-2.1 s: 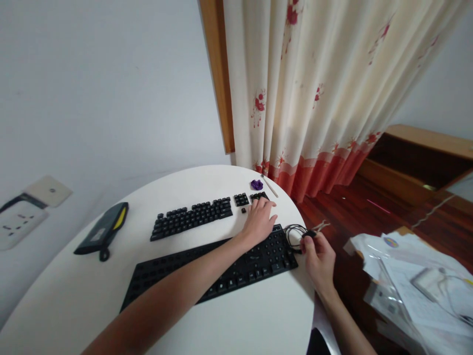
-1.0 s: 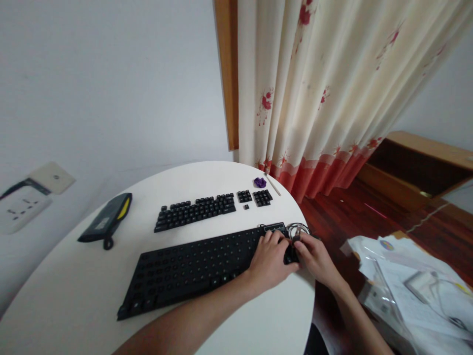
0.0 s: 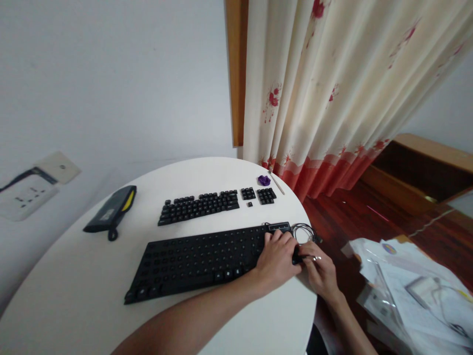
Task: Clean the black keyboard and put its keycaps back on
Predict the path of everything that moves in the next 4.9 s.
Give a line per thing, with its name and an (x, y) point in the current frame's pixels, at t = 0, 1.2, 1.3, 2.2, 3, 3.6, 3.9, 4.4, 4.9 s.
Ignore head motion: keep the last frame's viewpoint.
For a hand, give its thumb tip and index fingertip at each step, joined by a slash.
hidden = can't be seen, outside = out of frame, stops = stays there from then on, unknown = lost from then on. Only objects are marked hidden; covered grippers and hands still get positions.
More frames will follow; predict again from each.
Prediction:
wire keycap puller with black handle: (306, 257) (303, 231) (308, 230) (306, 228) (312, 228) (311, 228) (314, 229) (313, 230) (213, 240)
oblong black keycap: (297, 257) (297, 243) (299, 239) (299, 235) (278, 205) (277, 202) (276, 206) stops
left hand: (302, 263)/(296, 254) (301, 256)/(299, 245) (301, 252)/(300, 238) (304, 266)/(307, 249) (284, 209)/(279, 198) (281, 205)/(276, 190) (265, 199)/(263, 185) (152, 227)/(157, 225) (142, 262)/(147, 267)
right hand: (304, 257)/(298, 260) (302, 234)/(300, 241) (305, 234)/(301, 237) (305, 231)/(302, 243) (311, 230)/(307, 244) (310, 231)/(306, 246) (311, 232)/(307, 245) (308, 233)/(304, 239) (207, 247)/(208, 247)

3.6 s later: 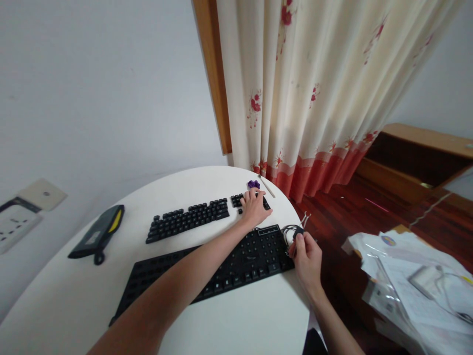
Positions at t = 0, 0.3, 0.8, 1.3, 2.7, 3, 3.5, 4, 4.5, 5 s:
wire keycap puller with black handle: (299, 231) (302, 232) (299, 233) (195, 255) (118, 292) (133, 276) (141, 269) (149, 258) (146, 258) (145, 260)
small black keycap: (115, 325) (115, 325) (115, 325) (115, 325) (110, 327) (121, 298) (129, 284) (130, 282) (132, 260) (146, 254)
left hand: (271, 209)/(265, 194) (253, 206)/(249, 191) (136, 247)/(142, 245) (126, 286)/(133, 290) (109, 343)/(114, 330) (119, 310)/(122, 299) (125, 290)/(134, 276) (125, 286)/(139, 277) (132, 262)/(134, 256) (149, 259)/(143, 253)
right hand: (298, 234)/(296, 250) (299, 235)/(296, 249) (294, 237)/(292, 243) (188, 263)/(191, 263) (111, 307)/(119, 314) (124, 285)/(128, 293) (134, 274)/(133, 281) (137, 264)/(143, 269) (136, 263)/(142, 270) (133, 266)/(141, 274)

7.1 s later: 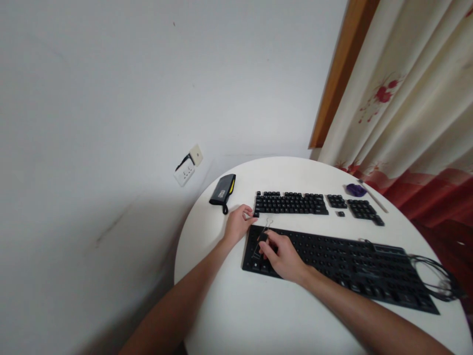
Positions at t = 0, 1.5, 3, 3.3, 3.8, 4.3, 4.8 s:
wire keycap puller with black handle: (262, 238) (256, 255) (278, 223) (280, 221) (283, 219) (280, 220) (279, 221)
small black keycap: (256, 265) (256, 265) (265, 228) (268, 228) (269, 233) (246, 212) (250, 213)
left hand: (256, 219)/(253, 213) (262, 240)/(261, 245) (268, 230)/(269, 227) (269, 231)/(272, 227) (268, 234)/(274, 232) (250, 215)/(248, 209) (255, 215)/(254, 211)
right hand: (261, 243)/(265, 251) (257, 262)/(261, 269) (275, 225)/(271, 231) (277, 223)/(272, 228) (279, 220)/(276, 229) (276, 222)/(272, 230) (275, 222)/(272, 231)

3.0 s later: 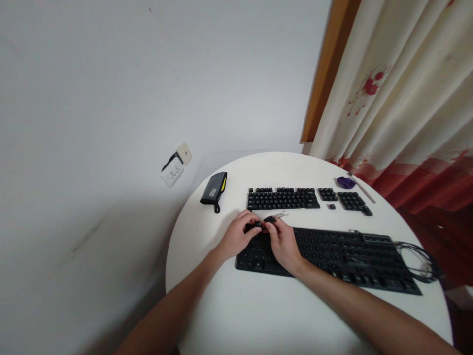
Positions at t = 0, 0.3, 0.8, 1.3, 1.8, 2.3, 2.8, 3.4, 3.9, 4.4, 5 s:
wire keycap puller with black handle: (270, 220) (272, 218) (275, 216) (272, 217) (271, 218) (271, 218) (270, 219) (270, 219) (271, 216) (261, 246) (260, 256)
small black keycap: (257, 226) (260, 226) (261, 230) (238, 210) (242, 211) (255, 212) stops
left hand: (260, 228)/(261, 224) (261, 228)/(264, 224) (260, 232)/(266, 229) (242, 213)/(240, 207) (247, 213)/(246, 209) (258, 217)/(258, 213) (258, 217)/(256, 209) (256, 216)/(255, 205) (256, 215)/(255, 202) (259, 219)/(262, 215) (264, 231)/(267, 234)
right hand: (267, 222)/(263, 229) (269, 220)/(265, 225) (270, 217)/(268, 225) (268, 219)/(264, 227) (267, 219)/(264, 228) (266, 221)/(263, 229) (266, 221)/(263, 229) (266, 222)/(262, 229) (267, 220)/(263, 228) (260, 252)/(267, 261) (260, 264)/(264, 271)

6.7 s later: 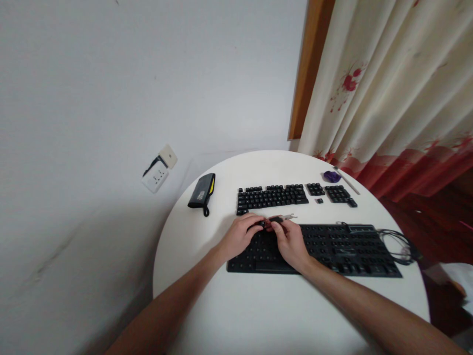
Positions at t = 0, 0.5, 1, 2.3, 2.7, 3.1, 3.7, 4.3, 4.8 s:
wire keycap puller with black handle: (276, 220) (278, 214) (281, 213) (280, 213) (280, 214) (280, 215) (281, 215) (281, 214) (288, 210)
small black keycap: (262, 224) (265, 226) (263, 226) (253, 212) stops
left hand: (262, 226)/(269, 221) (267, 230)/(273, 220) (264, 228)/(267, 223) (257, 215)/(257, 211) (256, 215)/(256, 212) (254, 215)/(255, 204) (253, 216)/(253, 202) (252, 215)/(252, 202) (250, 207)/(251, 202)
right hand: (272, 222)/(267, 227) (274, 218)/(270, 224) (276, 214)/(272, 226) (276, 215)/(271, 225) (276, 215)/(271, 226) (276, 215)/(271, 226) (276, 215)/(271, 226) (276, 215)/(272, 226) (283, 210)/(277, 220)

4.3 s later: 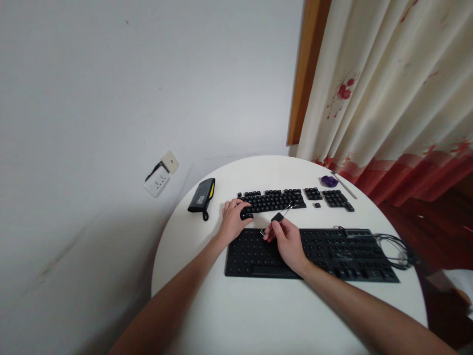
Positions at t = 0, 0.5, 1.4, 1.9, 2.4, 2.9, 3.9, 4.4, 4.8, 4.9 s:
wire keycap puller with black handle: (278, 218) (284, 214) (292, 216) stops
black spacebar keycap: (274, 270) (274, 270) (274, 270) (275, 269) (276, 269) (272, 266) (241, 222) (259, 217) (270, 217) (270, 217)
left hand: (250, 219)/(251, 206) (249, 212)/(250, 206) (289, 276)/(288, 269) (287, 273)/(286, 269) (287, 272)/(285, 269) (282, 263)/(286, 260) (249, 212)/(255, 210) (262, 219)/(263, 211) (273, 219)/(275, 214) (273, 219)/(275, 214)
right hand: (273, 219)/(269, 230) (279, 214)/(274, 224) (288, 218)/(285, 228) stops

